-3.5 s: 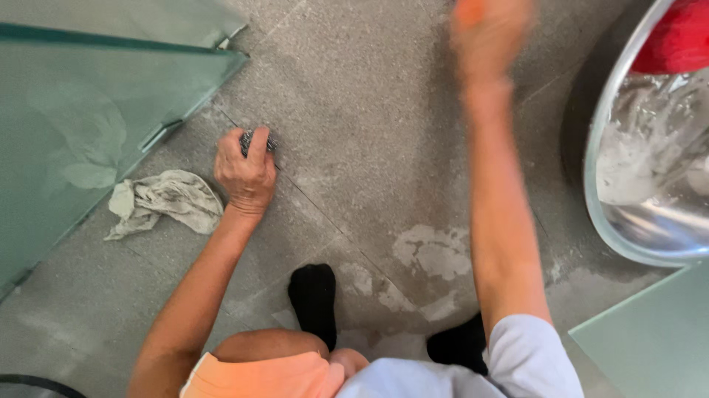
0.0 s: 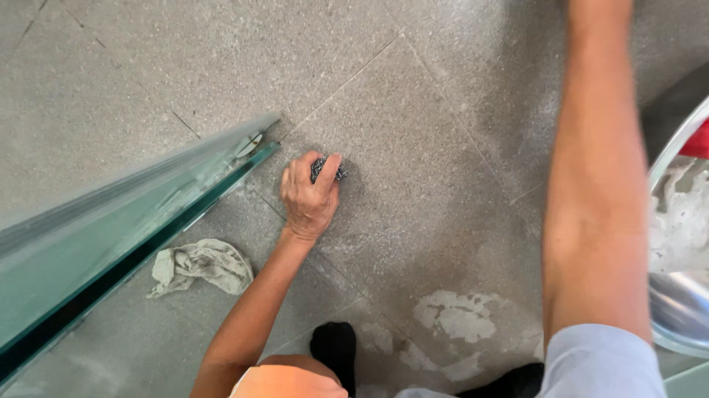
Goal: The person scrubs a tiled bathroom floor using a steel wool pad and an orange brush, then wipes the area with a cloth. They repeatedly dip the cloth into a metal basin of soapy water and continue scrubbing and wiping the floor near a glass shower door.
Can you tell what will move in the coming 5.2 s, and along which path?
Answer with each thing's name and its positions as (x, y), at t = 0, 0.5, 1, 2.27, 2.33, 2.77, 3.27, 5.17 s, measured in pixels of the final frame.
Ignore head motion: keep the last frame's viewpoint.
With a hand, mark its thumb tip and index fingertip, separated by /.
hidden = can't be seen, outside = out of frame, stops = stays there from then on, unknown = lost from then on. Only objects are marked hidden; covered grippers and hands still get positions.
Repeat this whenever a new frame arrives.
orange scrub brush: hidden hidden (328, 5) (329, 188) (392, 157) (381, 232) (259, 231) (271, 227)
steel wool pad: (327, 170) (328, 166) (326, 173) (218, 238) (218, 237) (221, 240) (219, 238) hidden
left hand: (329, 177)/(336, 156) (326, 169)/(335, 151) (327, 176)/(335, 156) (227, 238)/(217, 226) (226, 239)/(217, 227) (228, 238)/(218, 227) (221, 240)/(215, 233) unknown

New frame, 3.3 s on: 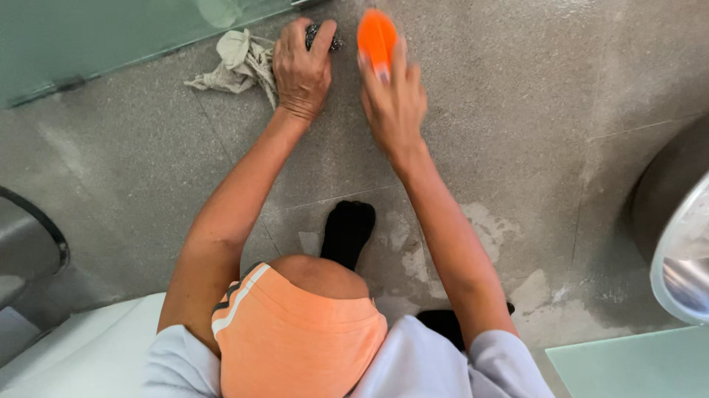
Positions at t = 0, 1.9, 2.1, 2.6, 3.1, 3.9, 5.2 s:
orange scrub brush: (378, 44) (382, 52) (402, 140) (414, 26) (435, 27) (398, 58) (611, 221)
right hand: (378, 96)/(368, 69) (371, 79)/(370, 54) (393, 153)/(385, 124) (384, 57)/(375, 19) (423, 56)/(421, 24) (408, 102)/(402, 74) (578, 212)/(612, 202)

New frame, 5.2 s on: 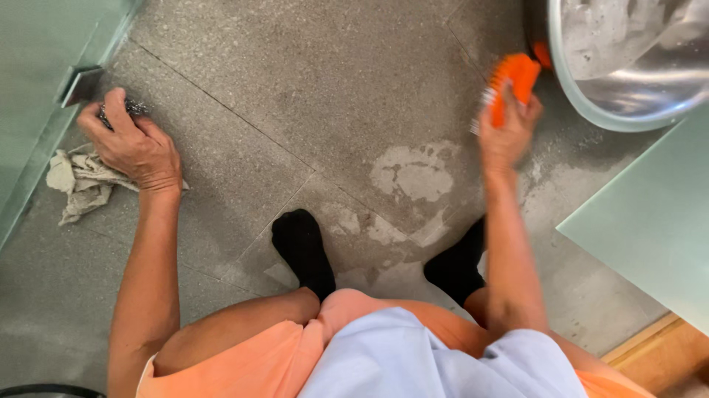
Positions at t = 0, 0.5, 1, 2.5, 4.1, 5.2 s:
orange scrub brush: (510, 88) (654, 11) (645, 55) (542, 150) (200, 0) (238, 79)
right hand: (478, 99)/(497, 71) (607, 21)/outside (616, 78)/(644, 48) (526, 147)/(556, 120) (214, 52)/outside unknown

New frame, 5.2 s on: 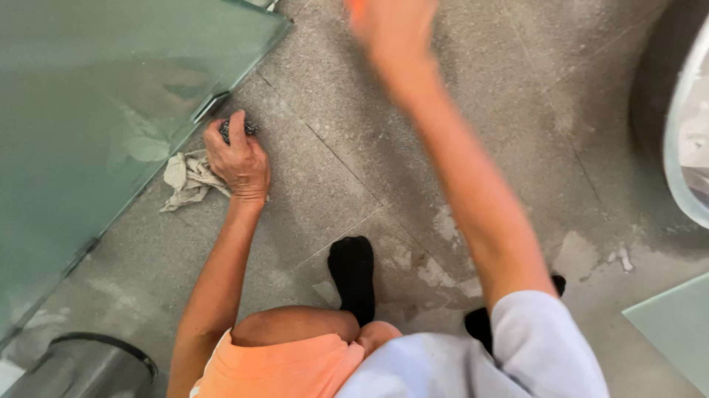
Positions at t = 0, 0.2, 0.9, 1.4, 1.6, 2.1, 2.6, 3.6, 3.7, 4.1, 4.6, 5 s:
orange scrub brush: (335, 118) (338, 131) (282, 107) (309, 136) (286, 120) (277, 109) (309, 151) outside (344, 82) (426, 109) (526, 141) (610, 168)

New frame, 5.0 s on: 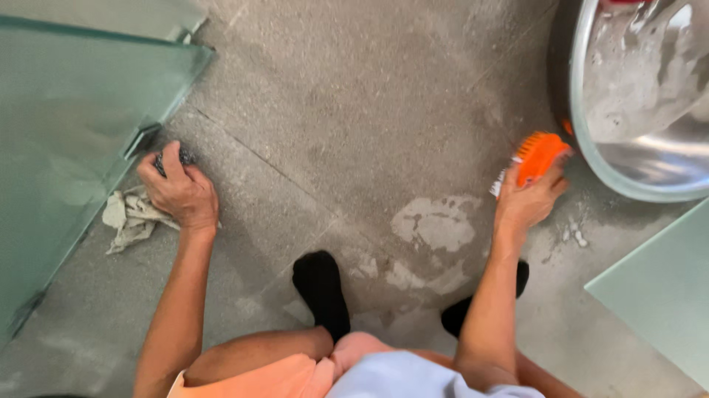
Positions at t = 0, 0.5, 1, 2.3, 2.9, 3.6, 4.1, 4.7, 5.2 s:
orange scrub brush: (535, 161) (453, 42) (382, 33) (308, 8) (361, 229) (489, 168) (602, 76) (481, 131) (545, 179)
right hand: (510, 146)/(558, 132) (385, 59)/(413, 28) (346, 65)/(368, 35) (295, 14)/outside (381, 213)/(376, 197) (487, 185)/(500, 158) (592, 91)/(630, 62) (473, 148)/(493, 108) (513, 183)/(555, 158)

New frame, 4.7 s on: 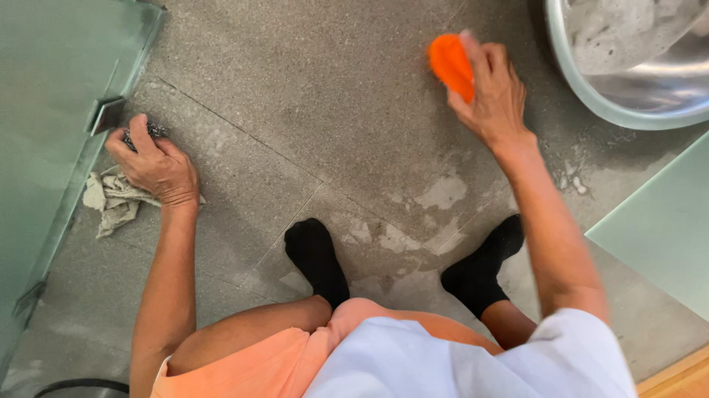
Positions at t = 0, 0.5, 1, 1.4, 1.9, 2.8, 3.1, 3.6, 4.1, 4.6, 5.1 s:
orange scrub brush: (454, 66) (531, 118) (514, 145) hidden hidden (450, 185) (594, 149) (601, 155) (604, 156) (606, 155) (609, 151)
left hand: (152, 144)/(140, 121) (151, 144)/(144, 117) (148, 150)/(145, 123) (148, 149)/(145, 123) (146, 147)/(145, 119) (148, 145)/(144, 119) (148, 148)/(146, 122) (150, 145)/(146, 118) (151, 146)/(145, 119) (146, 152)/(144, 130) (152, 153)/(149, 132)
right hand: (449, 88)/(462, 36) (499, 127)/(540, 92) (501, 164)/(517, 128) (630, 53)/(677, 3) unknown

